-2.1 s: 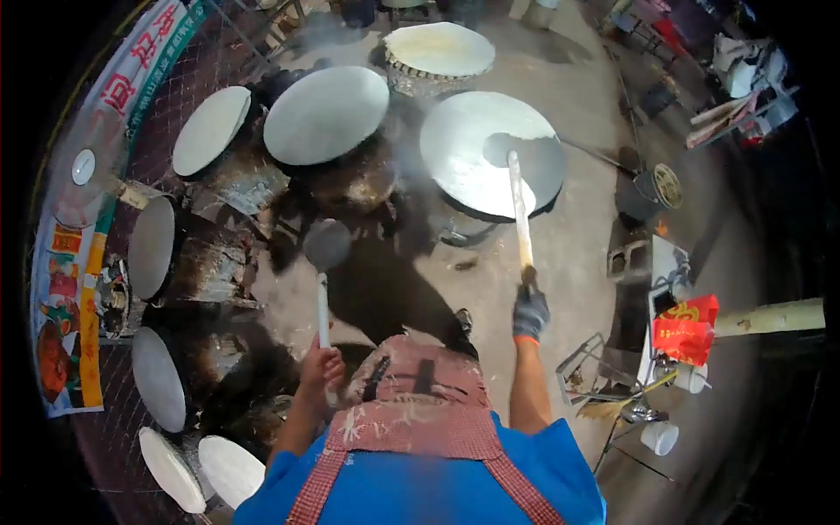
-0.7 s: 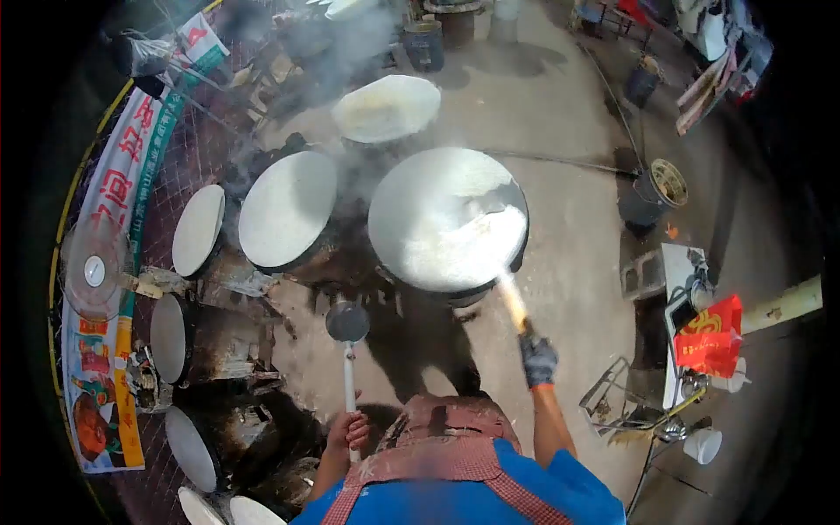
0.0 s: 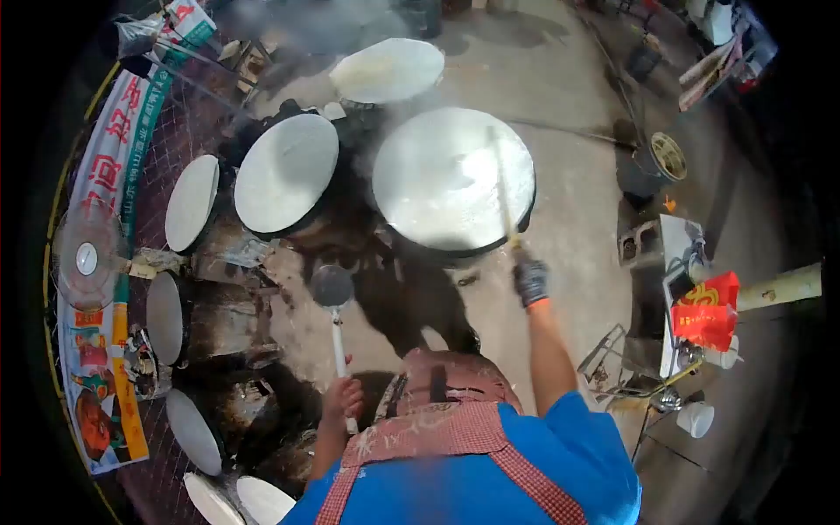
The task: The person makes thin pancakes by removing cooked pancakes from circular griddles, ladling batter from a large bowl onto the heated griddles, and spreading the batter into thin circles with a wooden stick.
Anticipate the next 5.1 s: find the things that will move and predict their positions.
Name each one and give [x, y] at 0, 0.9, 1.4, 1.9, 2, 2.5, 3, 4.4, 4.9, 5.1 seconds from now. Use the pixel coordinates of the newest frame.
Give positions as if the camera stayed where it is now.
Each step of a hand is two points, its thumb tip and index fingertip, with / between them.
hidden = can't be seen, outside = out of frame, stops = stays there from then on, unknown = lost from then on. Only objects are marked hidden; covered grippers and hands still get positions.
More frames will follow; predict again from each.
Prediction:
metal ladle with white handle: [337, 333] [364, 228] [341, 267] [267, 311] [254, 326] [218, 357] [201, 325] [198, 324] [208, 333] [206, 325]
long flat wooden stick: [504, 194] [514, 224] [429, 230] [309, 239] [289, 251] [213, 258] [187, 253] [121, 214] [118, 118] [167, 56]
thin round cooked pancake: [192, 202] [192, 202] [192, 202] [192, 202] [192, 202] [192, 202] [192, 202] [162, 194] [145, 152] [177, 110]
left hand: [344, 376]/[352, 358] [377, 253]/[377, 250] [353, 297]/[359, 295] [274, 336]/[280, 325] [264, 349]/[268, 339] [225, 370]/[229, 361] [204, 340]/[208, 329] [198, 339]/[207, 333] [207, 352]/[213, 344] [206, 339]/[214, 333]
right hand: [510, 253]/[507, 254] [530, 259]/[537, 249] [470, 307]/[479, 286] [361, 305]/[363, 294] [339, 299]/[341, 294] [253, 247]/[255, 235] [203, 207]/[197, 205] [141, 171]/[135, 170] [134, 118]/[136, 111] [177, 71]/[181, 69]

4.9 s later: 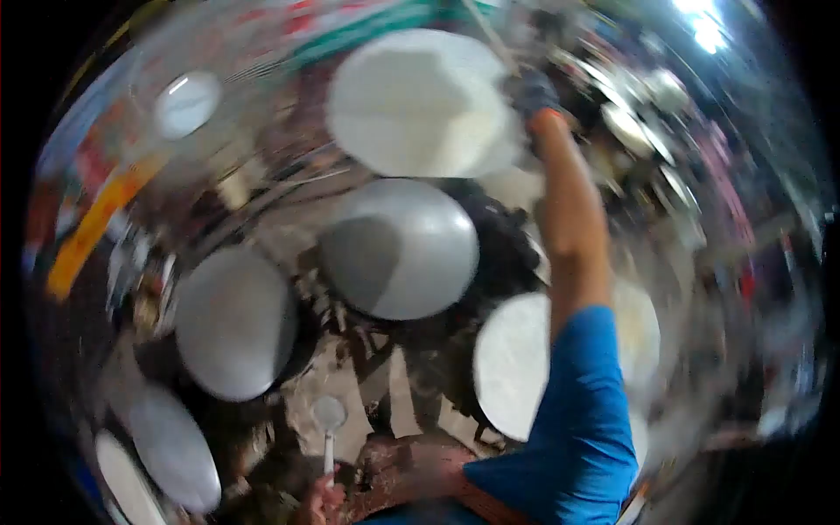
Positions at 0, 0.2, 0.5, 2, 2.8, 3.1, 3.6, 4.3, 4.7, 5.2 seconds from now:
metal ladle with white handle: [329, 449] [337, 442] [393, 432] outside outside hidden hidden outside [201, 336] [140, 318]
long flat wooden stick: [490, 35] [621, 113] hidden outside outside hidden outside [325, 442] [248, 315] [261, 289]
thin round cooked pancake: [423, 105] [516, 137] [644, 273] hidden hidden hidden hidden [622, 343] stops
left hand: [323, 476]/[334, 470] [333, 465]/[345, 460] [378, 457]/[393, 453] outside outside unknown
right hand: [508, 81]/[515, 76] [604, 144]/[606, 148] [685, 309]/[682, 314] outside outside unknown

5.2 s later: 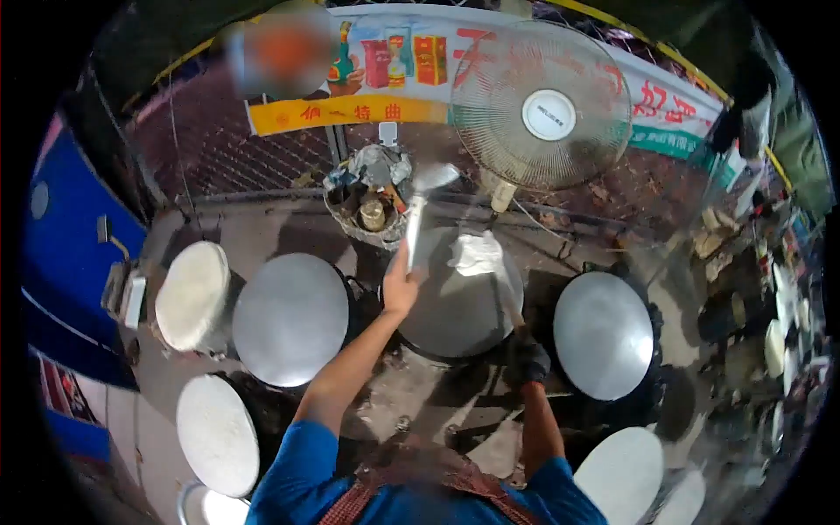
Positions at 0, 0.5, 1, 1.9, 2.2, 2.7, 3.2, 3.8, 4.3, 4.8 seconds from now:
metal ladle with white handle: [415, 223] [371, 343] [373, 349] [357, 391] [358, 393] [348, 411] [343, 425] [319, 443] [299, 460] [318, 454]
long flat wooden stick: [505, 289] [464, 285] [485, 283] [443, 289] [445, 275] [442, 303] [451, 319] [525, 361] [475, 355] [460, 337]
left hand: [414, 274]/[402, 243] [368, 390]/[358, 361] [370, 396]/[360, 368] [376, 433]/[365, 419] [380, 432]/[370, 419] [373, 445]/[362, 432] [369, 461]/[358, 447] [335, 480]/[326, 463] [311, 499]/[303, 477] [327, 498]/[325, 473]
right hand: [506, 342]/[509, 342] [481, 333]/[481, 327] [493, 332]/[493, 325] [503, 311]/[500, 306] [532, 324]/[531, 319] [526, 304]/[525, 302] [539, 299]/[538, 298] [537, 373]/[537, 371] [479, 408]/[478, 409] [473, 387]/[474, 388]

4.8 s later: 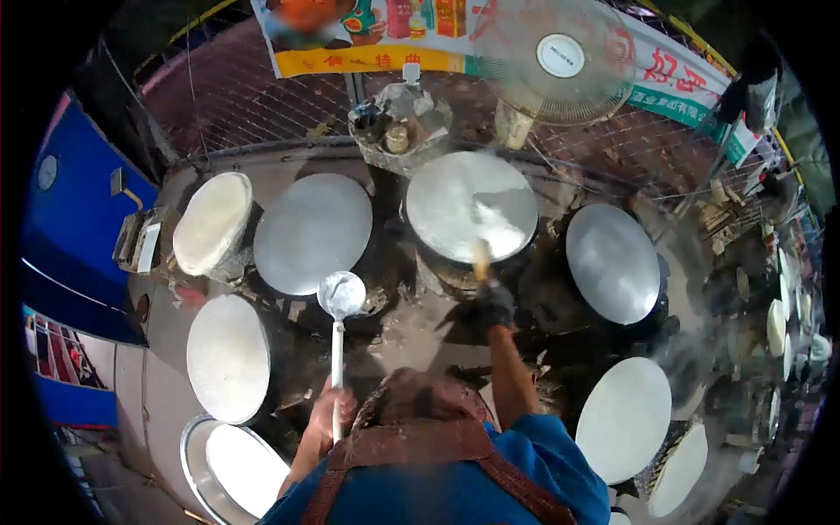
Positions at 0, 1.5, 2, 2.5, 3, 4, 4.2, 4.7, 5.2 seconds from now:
metal ladle with white handle: [337, 344] [375, 318] [375, 296] [440, 228] [418, 278] [259, 522] [279, 517] outside hidden
long flat wooden stick: [479, 244] [540, 206] [505, 215] [524, 246] [488, 235] [248, 449] [255, 492] [248, 500] [150, 487]
left hand: [343, 394]/[343, 368] [378, 354]/[379, 340] [376, 325]/[375, 317] [451, 248]/[441, 245] [412, 302]/[420, 303] outside/[269, 521] [282, 516]/[285, 515] outside outside
right hand: [491, 293]/[492, 296] [526, 256]/[525, 252] [537, 253]/[535, 245] [536, 292]/[539, 283] [514, 316]/[527, 299] [270, 439]/[270, 426] [254, 476]/[253, 466] [267, 502]/[269, 489] [202, 498]/[197, 487]

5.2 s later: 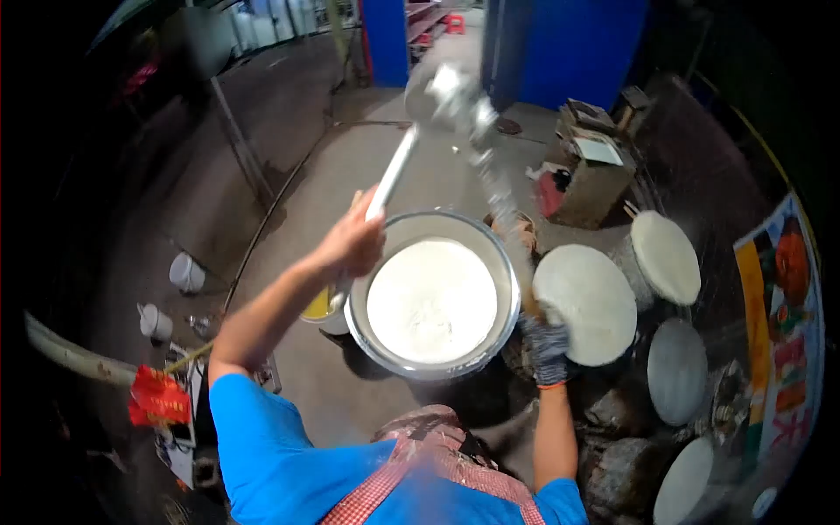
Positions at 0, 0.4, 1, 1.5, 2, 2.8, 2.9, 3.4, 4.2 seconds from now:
metal ladle with white handle: [396, 167] [562, 310] outside outside outside outside stops
long flat wooden stick: [501, 210] [579, 365] outside outside outside outside outside outside outside
left hand: [388, 220]/[396, 206] [530, 346]/[533, 339] outside outside outside outside outside outside outside
right hand: [524, 319]/[532, 310] [568, 440]/[570, 433] outside outside outside outside outside outside outside

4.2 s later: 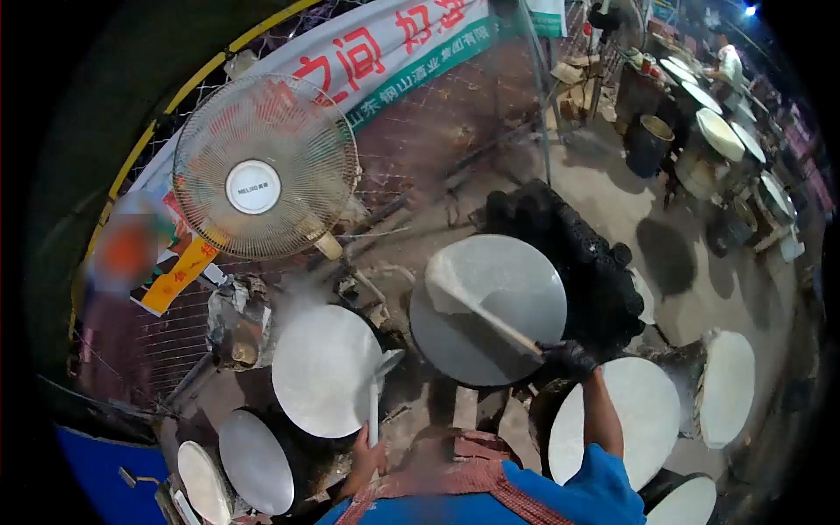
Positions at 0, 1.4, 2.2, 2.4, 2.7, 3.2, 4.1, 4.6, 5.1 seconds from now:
metal ladle with white handle: [374, 400] [357, 430] [338, 440] [326, 444] [324, 455] [325, 464] [354, 446] [355, 446] [347, 443]
long flat wooden stick: [488, 316] [455, 301] [550, 389] [476, 397] [489, 389] [492, 366] [531, 366] [490, 331] [558, 319]
left hand: [385, 443]/[371, 420] [379, 470]/[360, 450] [347, 477]/[336, 456] [335, 482]/[325, 457] [329, 493]/[319, 468] [329, 498]/[333, 478] [352, 470]/[353, 477] [352, 477]/[355, 459] [345, 467]/[351, 455]
right hand: [545, 351]/[540, 337] [531, 323]/[525, 318] [540, 437]/[544, 425] [474, 440]/[483, 429] [489, 439]/[502, 427] [492, 418]/[498, 411] [519, 418]/[530, 407] [512, 386]/[518, 381] [545, 377]/[546, 370]

